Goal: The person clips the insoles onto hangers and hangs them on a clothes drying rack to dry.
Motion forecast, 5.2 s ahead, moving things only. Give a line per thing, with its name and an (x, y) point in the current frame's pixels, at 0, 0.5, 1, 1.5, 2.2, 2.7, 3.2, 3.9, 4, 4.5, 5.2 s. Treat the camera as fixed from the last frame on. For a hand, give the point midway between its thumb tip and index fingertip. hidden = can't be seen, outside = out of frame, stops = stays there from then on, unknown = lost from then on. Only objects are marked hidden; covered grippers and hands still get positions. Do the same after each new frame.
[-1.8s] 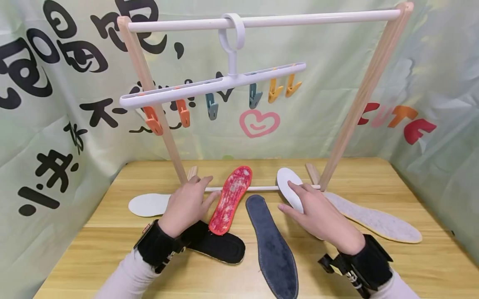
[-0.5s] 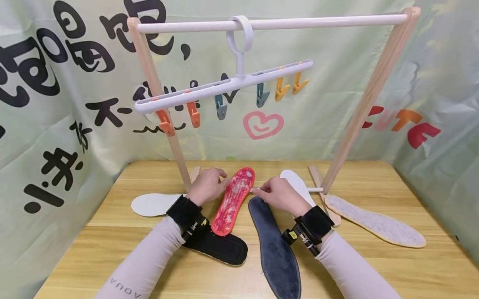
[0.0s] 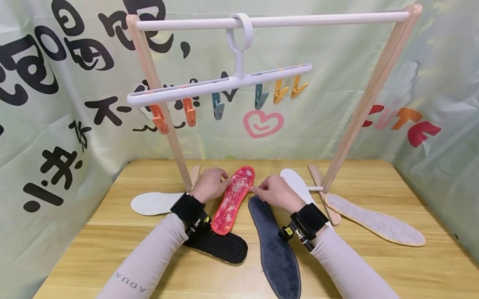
red patterned insole: (233, 200) (233, 200) (233, 200) (234, 201) (237, 200) (240, 198) (243, 196) (246, 193) (247, 192) (246, 188) (244, 186)
right hand: (258, 196) (257, 197) (253, 196) (253, 196) (255, 193) (256, 190) (258, 186) (258, 183) (259, 182) (259, 179) (257, 177)

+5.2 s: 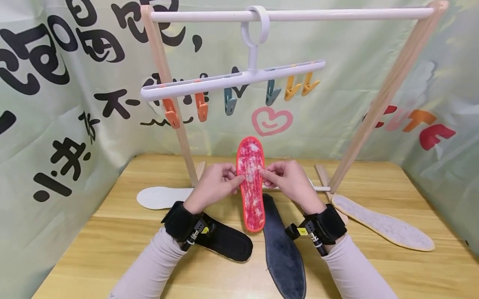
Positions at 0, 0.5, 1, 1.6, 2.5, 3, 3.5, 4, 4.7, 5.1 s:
red patterned insole: (251, 184) (249, 182) (243, 183) (234, 187) (213, 179) (203, 177) (199, 176) (195, 175) (192, 175) (187, 176)
left hand: (247, 181) (244, 181) (237, 176) (227, 182) (206, 176) (196, 171) (193, 171) (188, 170) (186, 170) (180, 168)
right hand: (265, 176) (264, 175) (258, 178) (250, 185) (234, 165) (213, 151) (196, 137) (187, 125) (173, 108) (165, 100)

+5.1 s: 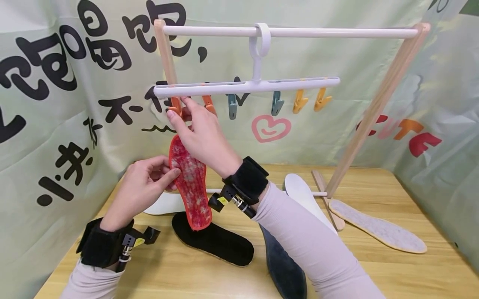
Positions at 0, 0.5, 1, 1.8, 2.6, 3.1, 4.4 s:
red patterned insole: (191, 179) (192, 180) (193, 180) (195, 179) (199, 176) (200, 175) (199, 171)
white hanger with colored clips: (257, 86) (257, 86) (263, 86) (271, 86) stops
left hand: (185, 172) (186, 174) (187, 175) (189, 175) (192, 172) (193, 169) (192, 165)
right hand: (173, 106) (175, 103) (182, 105) (190, 103) (190, 105) stops

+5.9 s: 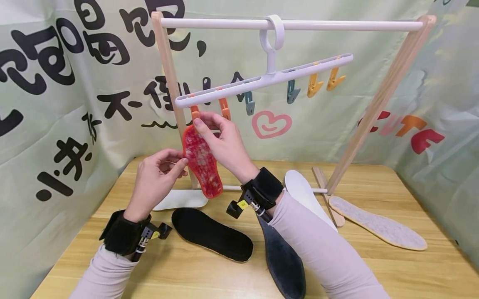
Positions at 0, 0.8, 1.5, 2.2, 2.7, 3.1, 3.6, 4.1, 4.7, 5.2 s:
white textured insole: (177, 199) (177, 199) (177, 199) (177, 199) (177, 199) (177, 199) (168, 198) (167, 197) (171, 201) (171, 204)
left hand: (190, 159) (190, 163) (194, 176) (183, 188) (174, 198) (171, 206) (168, 214) (168, 215) stops
right hand: (199, 119) (213, 134) (197, 157) (178, 171) (171, 180) (171, 184) (171, 191) (175, 202) (178, 198) (176, 197)

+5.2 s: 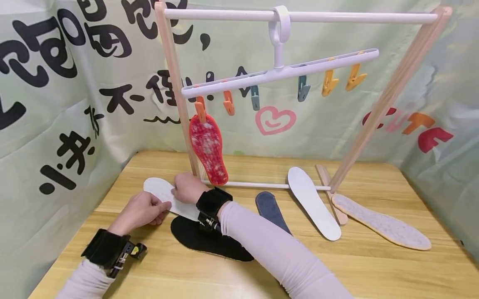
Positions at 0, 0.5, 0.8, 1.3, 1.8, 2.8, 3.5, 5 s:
white textured insole: (174, 200) (171, 200) (170, 198) (168, 190) (168, 182) (177, 172) (199, 164) (234, 159)
left hand: (169, 213) (168, 212) (168, 210) (166, 206) (164, 192) (170, 182) (189, 176) (223, 168)
right hand: (179, 192) (175, 194) (173, 191) (173, 186) (173, 178) (188, 175) (209, 171) (242, 167)

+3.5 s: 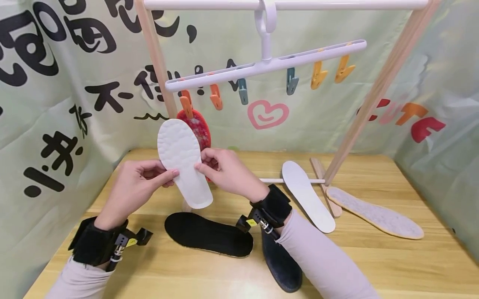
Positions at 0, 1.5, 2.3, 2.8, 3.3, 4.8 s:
white textured insole: (185, 163) (220, 156) stops
left hand: (180, 175) (214, 165) stops
right hand: (200, 169) (234, 164) (229, 123) (220, 98) (211, 94) (208, 92)

